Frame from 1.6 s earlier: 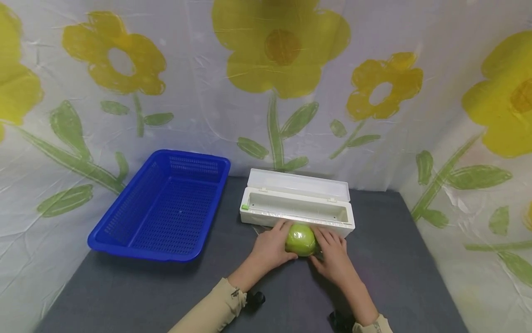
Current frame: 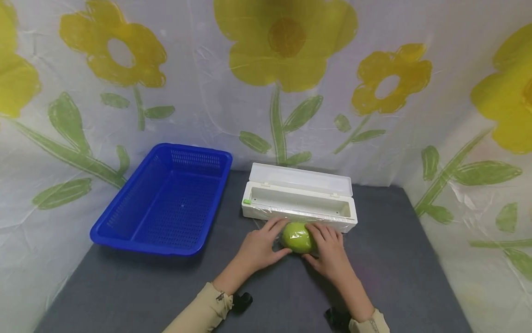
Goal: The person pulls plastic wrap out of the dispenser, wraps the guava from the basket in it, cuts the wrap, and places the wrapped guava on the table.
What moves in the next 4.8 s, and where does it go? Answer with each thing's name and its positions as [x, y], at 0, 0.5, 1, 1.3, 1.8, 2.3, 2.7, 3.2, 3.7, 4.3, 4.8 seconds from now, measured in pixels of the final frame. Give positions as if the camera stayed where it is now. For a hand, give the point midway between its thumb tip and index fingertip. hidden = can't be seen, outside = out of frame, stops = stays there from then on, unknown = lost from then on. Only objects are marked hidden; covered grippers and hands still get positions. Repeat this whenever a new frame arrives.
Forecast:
left hand: [284, 233] [292, 234] [294, 234] [294, 234] [292, 232] [292, 232] [293, 232] [294, 235] [291, 236] [267, 212] [243, 200]

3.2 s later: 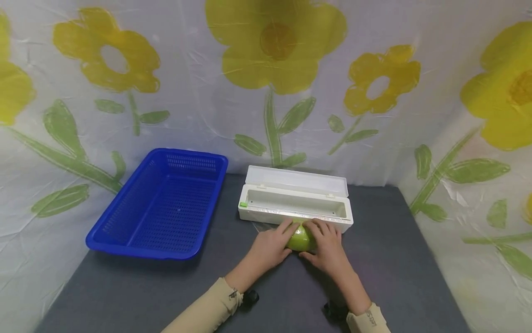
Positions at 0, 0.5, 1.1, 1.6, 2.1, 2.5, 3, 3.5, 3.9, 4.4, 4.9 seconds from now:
clear plastic wrap sheet: [299, 231] [299, 231] [294, 232] [288, 233] [291, 230] [288, 231] [287, 231] [288, 232] [293, 237] stops
left hand: [291, 236] [288, 237] [264, 214] [240, 203] stops
right hand: [297, 238] [297, 240] [295, 239] [293, 236] [294, 239] [293, 238] [291, 240] [290, 237] [280, 222] [254, 208] [242, 201]

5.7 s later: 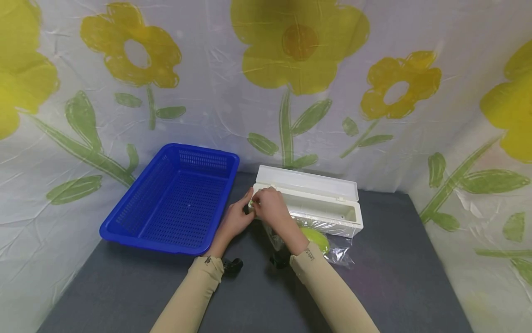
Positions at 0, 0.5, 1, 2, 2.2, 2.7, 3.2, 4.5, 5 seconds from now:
right hand: [249, 202] [250, 202] [253, 204] [259, 207] [262, 205] [266, 206] [271, 207] [292, 211] [299, 213]

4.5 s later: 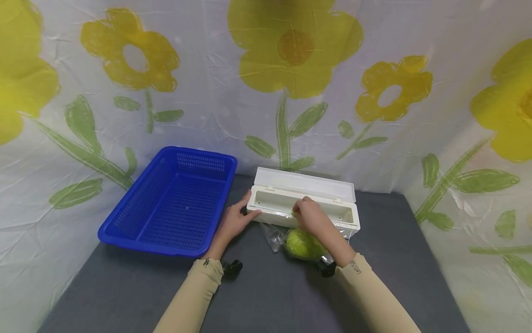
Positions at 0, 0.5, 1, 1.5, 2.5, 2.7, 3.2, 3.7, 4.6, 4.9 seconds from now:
right hand: [290, 212] [296, 214] [309, 216] [316, 217] [325, 219] [326, 220] [332, 222] [342, 224] [349, 224] [350, 225]

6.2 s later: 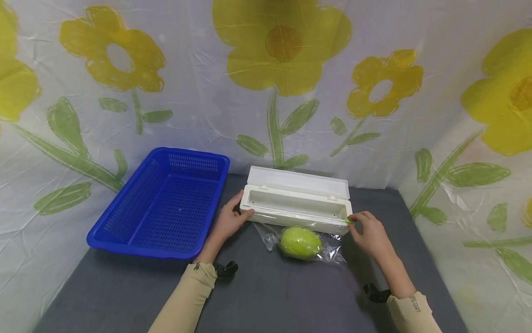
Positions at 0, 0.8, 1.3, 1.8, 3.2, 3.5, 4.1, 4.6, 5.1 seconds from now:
left hand: [244, 200] [249, 209] [249, 213] [249, 213] [251, 212] [249, 211] [249, 213] [249, 217] [246, 220]
right hand: [344, 222] [329, 221] [329, 223] [331, 225] [334, 230] [334, 233] [339, 229] [342, 232] [340, 239]

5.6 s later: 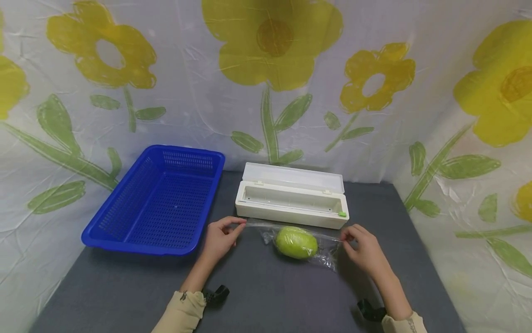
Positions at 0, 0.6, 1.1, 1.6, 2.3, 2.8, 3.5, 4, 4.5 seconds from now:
left hand: [242, 223] [239, 233] [242, 238] [246, 244] [241, 249] [244, 231] [275, 229] [287, 232] [289, 238]
right hand: [338, 241] [335, 253] [326, 259] [323, 255] [323, 252] [336, 239] [299, 228] [291, 238] [291, 237]

